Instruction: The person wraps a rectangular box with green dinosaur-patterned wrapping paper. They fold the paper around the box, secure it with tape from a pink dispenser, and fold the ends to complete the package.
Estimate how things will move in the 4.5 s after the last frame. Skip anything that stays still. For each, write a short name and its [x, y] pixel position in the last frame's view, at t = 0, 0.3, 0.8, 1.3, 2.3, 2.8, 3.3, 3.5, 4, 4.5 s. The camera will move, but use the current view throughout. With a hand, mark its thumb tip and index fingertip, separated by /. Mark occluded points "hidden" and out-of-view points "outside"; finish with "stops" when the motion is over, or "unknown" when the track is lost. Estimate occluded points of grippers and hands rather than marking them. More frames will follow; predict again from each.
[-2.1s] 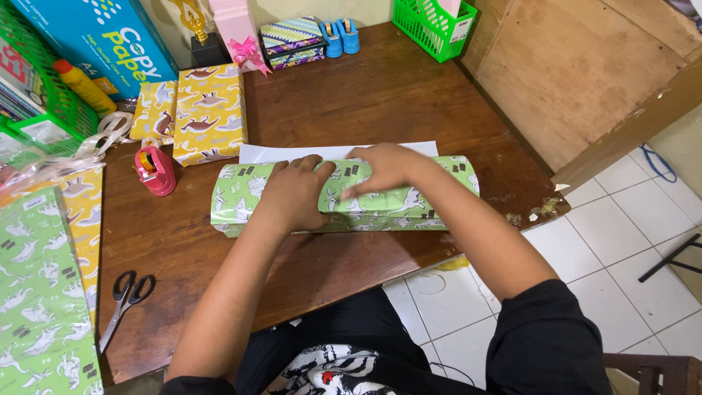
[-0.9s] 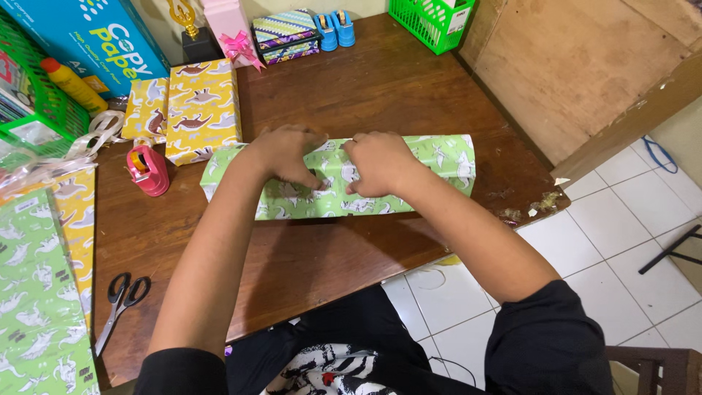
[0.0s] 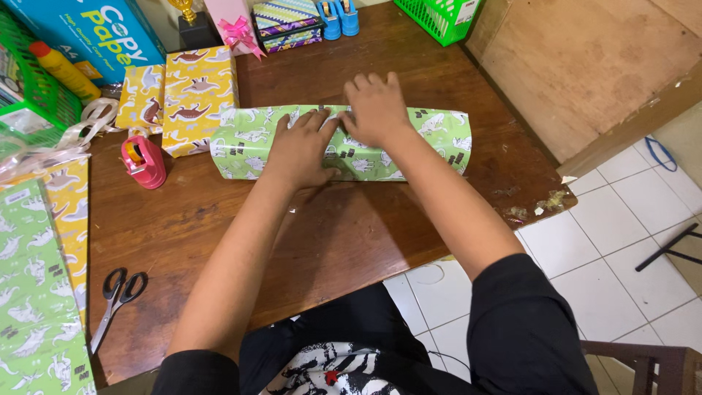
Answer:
box in green dinosaur wrapping paper: [341, 144] [342, 147] [340, 157] [337, 188] [323, 194] [315, 167] stops
left hand: [334, 175]/[333, 118] [330, 173]/[333, 118] [330, 189]/[331, 126] [326, 220]/[326, 161] [306, 212]/[304, 154] [296, 167]/[285, 122] [296, 188]/[289, 161] [296, 191]/[289, 162] [303, 197]/[295, 156] [307, 194]/[295, 144]
right hand: [344, 119]/[354, 100] [346, 162]/[353, 109] [355, 182]/[351, 119] [351, 214]/[343, 149] [337, 209]/[319, 150] [326, 176]/[313, 169] [322, 194]/[315, 167] [324, 191]/[317, 164] [315, 196]/[323, 148] [338, 191]/[337, 135]

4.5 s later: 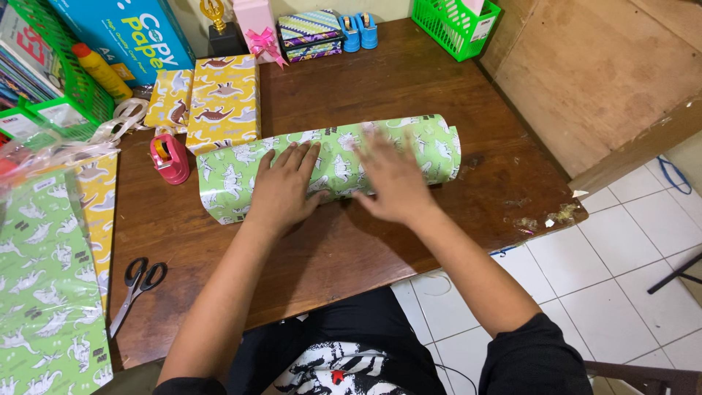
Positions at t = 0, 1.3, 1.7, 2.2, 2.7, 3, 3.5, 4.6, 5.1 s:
box in green dinosaur wrapping paper: [330, 166] [329, 162] [326, 146] [326, 160] [296, 164] [295, 160] [310, 154] stops
left hand: [324, 193]/[314, 145] [315, 189]/[317, 134] [311, 171]/[307, 119] [302, 173]/[306, 118] [283, 183]/[282, 166] [265, 184]/[268, 169] [260, 177]/[265, 162] [223, 175]/[216, 163] [129, 165]/[129, 161]
right hand: [354, 192]/[355, 138] [349, 188]/[328, 148] [348, 183]/[314, 124] [351, 186]/[320, 120] [316, 182]/[292, 152] [311, 171]/[299, 152] [295, 171]/[288, 163] [258, 188]/[255, 175] [150, 230]/[141, 189]

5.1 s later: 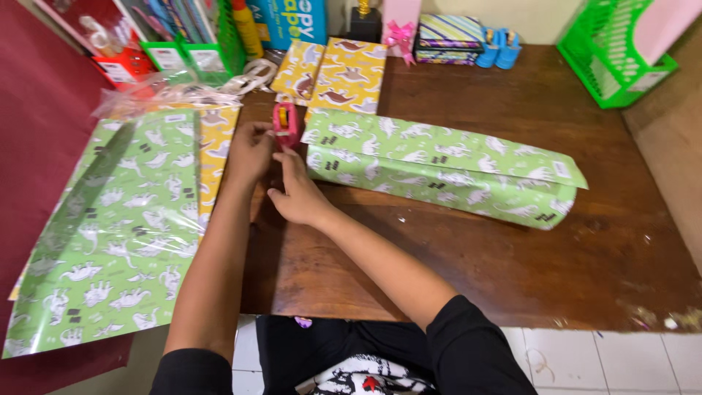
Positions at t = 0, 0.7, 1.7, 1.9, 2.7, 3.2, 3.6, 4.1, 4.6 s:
left hand: [273, 127]/[272, 123] [277, 126]/[277, 132] [266, 157]/[268, 165] [268, 161]/[267, 169] [304, 97]/[270, 67] [370, 83]/[341, 34] [362, 75]/[345, 32] [339, 117]/[341, 70] [396, 157]/[407, 119]
right hand: [271, 191]/[276, 152] [276, 160]/[285, 128] [274, 143]/[272, 129] [274, 146]/[272, 132] [409, 100]/[414, 89] [521, 123]/[530, 123] [481, 121]/[519, 74] [476, 108]/[479, 101] [472, 155]/[470, 157]

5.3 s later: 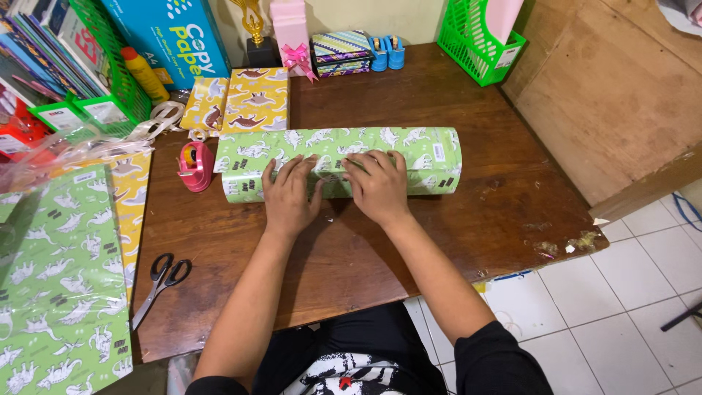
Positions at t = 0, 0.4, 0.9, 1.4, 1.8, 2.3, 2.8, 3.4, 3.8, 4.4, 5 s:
piece of clear tape: hidden hidden hidden hidden hidden [318, 175] [334, 167] [341, 168] [340, 167] [347, 166] [340, 168]
left hand: [318, 180]/[311, 162] [322, 183]/[316, 164] [333, 187]/[327, 166] [327, 185]/[317, 166] [307, 183]/[297, 174] [291, 176]/[309, 174] [303, 172]/[329, 172] [315, 175]/[336, 175] [328, 177]/[335, 176] [347, 178]/[342, 172] [340, 178]/[338, 180]
right hand: [347, 173]/[345, 162] [347, 167]/[347, 162] [343, 168]/[341, 165] [342, 168]/[337, 167] [329, 180]/[319, 161] [334, 178]/[325, 153] [341, 164]/[335, 147] [358, 171]/[340, 147] [354, 173]/[338, 150] [353, 174]/[341, 141] [354, 172]/[333, 152]

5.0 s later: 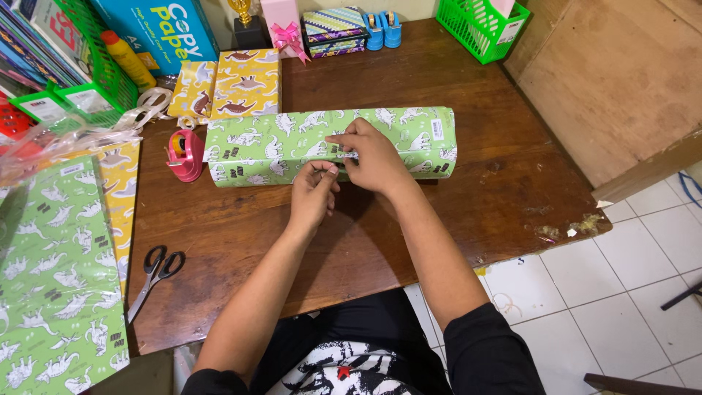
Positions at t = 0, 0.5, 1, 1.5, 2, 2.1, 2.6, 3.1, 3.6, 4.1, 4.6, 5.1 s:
box in green dinosaur wrapping paper: [331, 147] [331, 147] [331, 145] [331, 147] [331, 146] [331, 147] [332, 147] [333, 147] [331, 146] [344, 138] [339, 140] [333, 137]
left hand: [334, 169]/[333, 171] [335, 169]/[336, 171] [336, 168]/[336, 170] [333, 168]/[336, 171] [333, 171]/[337, 173] [332, 167]/[337, 170] [332, 167]/[334, 169] [330, 167]/[328, 183] [321, 173]/[320, 153] [289, 161]/[280, 146] [253, 158]/[250, 151] [123, 163]/[116, 152]
right hand: [349, 162]/[326, 142] [348, 162]/[327, 142] [346, 160]/[332, 144] [349, 160]/[336, 145] [344, 165]/[336, 144] [336, 165]/[335, 145] [330, 162]/[331, 149] [335, 161]/[331, 150] [337, 173]/[336, 138] [353, 154]/[357, 134] [282, 203]/[278, 194] [161, 186]/[153, 151]

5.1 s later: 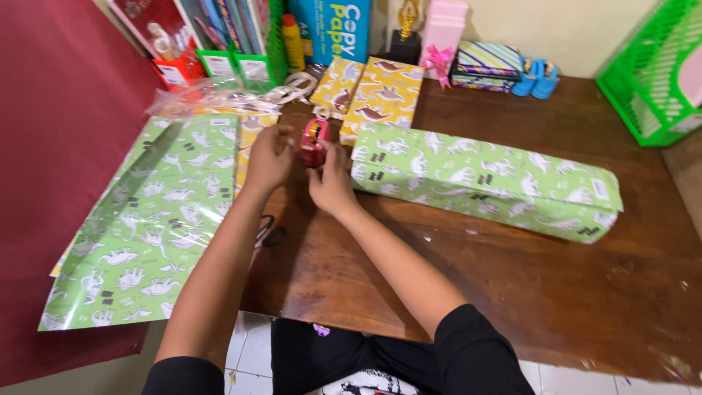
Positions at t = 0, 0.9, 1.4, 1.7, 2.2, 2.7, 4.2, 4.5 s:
piece of clear tape: hidden hidden [307, 156] [306, 159] [321, 145] [466, 161] [457, 181] [457, 184]
left hand: [291, 140]/[289, 129] [307, 144]/[306, 153] [306, 161]/[301, 167] [305, 162]/[302, 168] [322, 149]/[322, 150] [452, 173]/[452, 175] [453, 185]/[452, 186] [452, 189]/[450, 191]
right hand: [311, 170]/[319, 139] [315, 155]/[314, 131] [309, 156]/[309, 140] [308, 159]/[311, 138] [329, 152]/[325, 144] [478, 147]/[480, 148] [473, 193]/[460, 176] [472, 194]/[460, 178]

